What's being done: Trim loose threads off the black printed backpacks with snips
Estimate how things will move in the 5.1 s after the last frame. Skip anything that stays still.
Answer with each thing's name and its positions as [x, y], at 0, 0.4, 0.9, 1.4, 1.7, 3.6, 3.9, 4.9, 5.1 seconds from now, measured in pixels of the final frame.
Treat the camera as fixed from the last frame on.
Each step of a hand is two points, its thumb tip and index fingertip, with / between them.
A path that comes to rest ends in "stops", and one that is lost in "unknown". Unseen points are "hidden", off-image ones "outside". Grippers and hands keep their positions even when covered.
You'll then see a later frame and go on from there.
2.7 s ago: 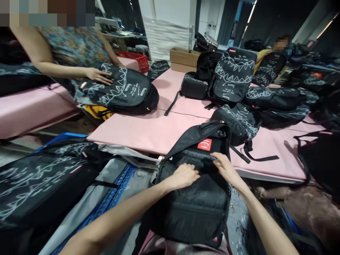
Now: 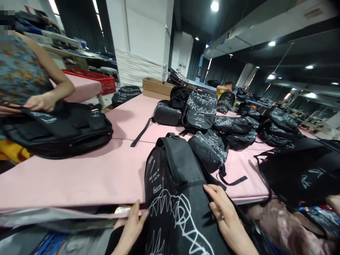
black printed backpack: [178, 202] [174, 206] [181, 210] [168, 222] [166, 215] [159, 206] [186, 209] [167, 213] [171, 226]
small thread snips: [220, 215] [220, 218] [229, 229] outside [216, 228] [222, 241] [222, 220] [192, 245] outside
left hand: [144, 202]/[141, 193] [186, 207]/[183, 187] [176, 195]/[177, 194] [156, 153]/[151, 158] [140, 145]/[138, 154] [168, 195]/[155, 214] [194, 212]/[204, 201] [179, 218]/[185, 179] [182, 234]/[184, 220]
right hand: [215, 200]/[207, 185] [212, 207]/[204, 192] [219, 216]/[210, 201] [184, 227]/[168, 222] [203, 216]/[196, 211] [214, 229]/[196, 225] [213, 211]/[203, 210] outside outside

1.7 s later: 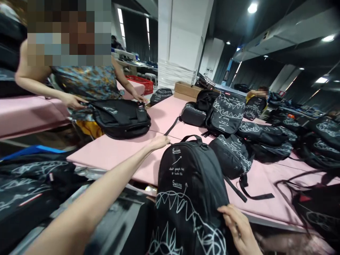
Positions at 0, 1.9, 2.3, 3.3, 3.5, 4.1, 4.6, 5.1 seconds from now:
black printed backpack: [190, 202] [190, 189] [210, 201] [193, 200] [196, 212] [198, 233] [198, 236] [196, 234]
small thread snips: [237, 231] [245, 243] [245, 223] [215, 234] [223, 252] hidden hidden outside
left hand: [173, 138]/[171, 145] [198, 182]/[185, 195] [217, 206]/[227, 200] [200, 209]/[208, 176] [205, 222]/[207, 211] outside outside [198, 247]/[189, 254]
right hand: [225, 215]/[218, 208] [238, 227]/[219, 218] [237, 211]/[226, 208] [203, 249]/[211, 249] outside outside outside outside/[201, 254]

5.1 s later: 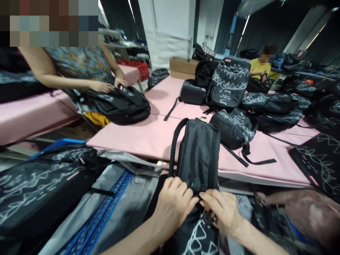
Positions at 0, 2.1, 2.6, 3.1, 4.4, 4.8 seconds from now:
black printed backpack: [194, 184] [192, 146] [191, 156] [191, 168] [189, 174] [187, 174]
small thread snips: [212, 217] hidden hidden hidden [202, 207] [198, 183]
left hand: [195, 193]/[189, 197] [198, 175]/[215, 166] unknown

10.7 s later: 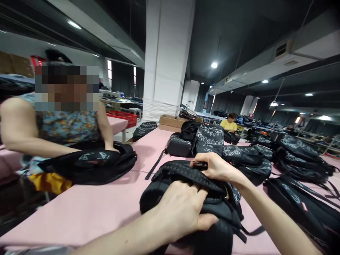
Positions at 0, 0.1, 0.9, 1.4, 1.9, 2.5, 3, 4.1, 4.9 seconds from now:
black printed backpack: [194, 209] [190, 209] [191, 213] [196, 203] [197, 196] [195, 195] [201, 205] outside outside
small thread snips: [200, 165] [199, 165] [197, 154] [214, 154] [233, 193] [227, 186] [238, 187] [215, 249] outside
left hand: [213, 219]/[204, 195] [212, 217]/[201, 198] [210, 230]/[205, 210] [211, 180]/[200, 187] [213, 160]/[199, 164] [176, 172]/[171, 182] [188, 192]/[185, 183] [181, 232]/[183, 233] outside
right hand: [196, 172]/[191, 169] [193, 163]/[194, 167] [191, 154]/[199, 162] [210, 152]/[211, 161] [223, 189]/[227, 197] [218, 183]/[224, 191] [228, 193]/[231, 193] [205, 244]/[212, 250] outside

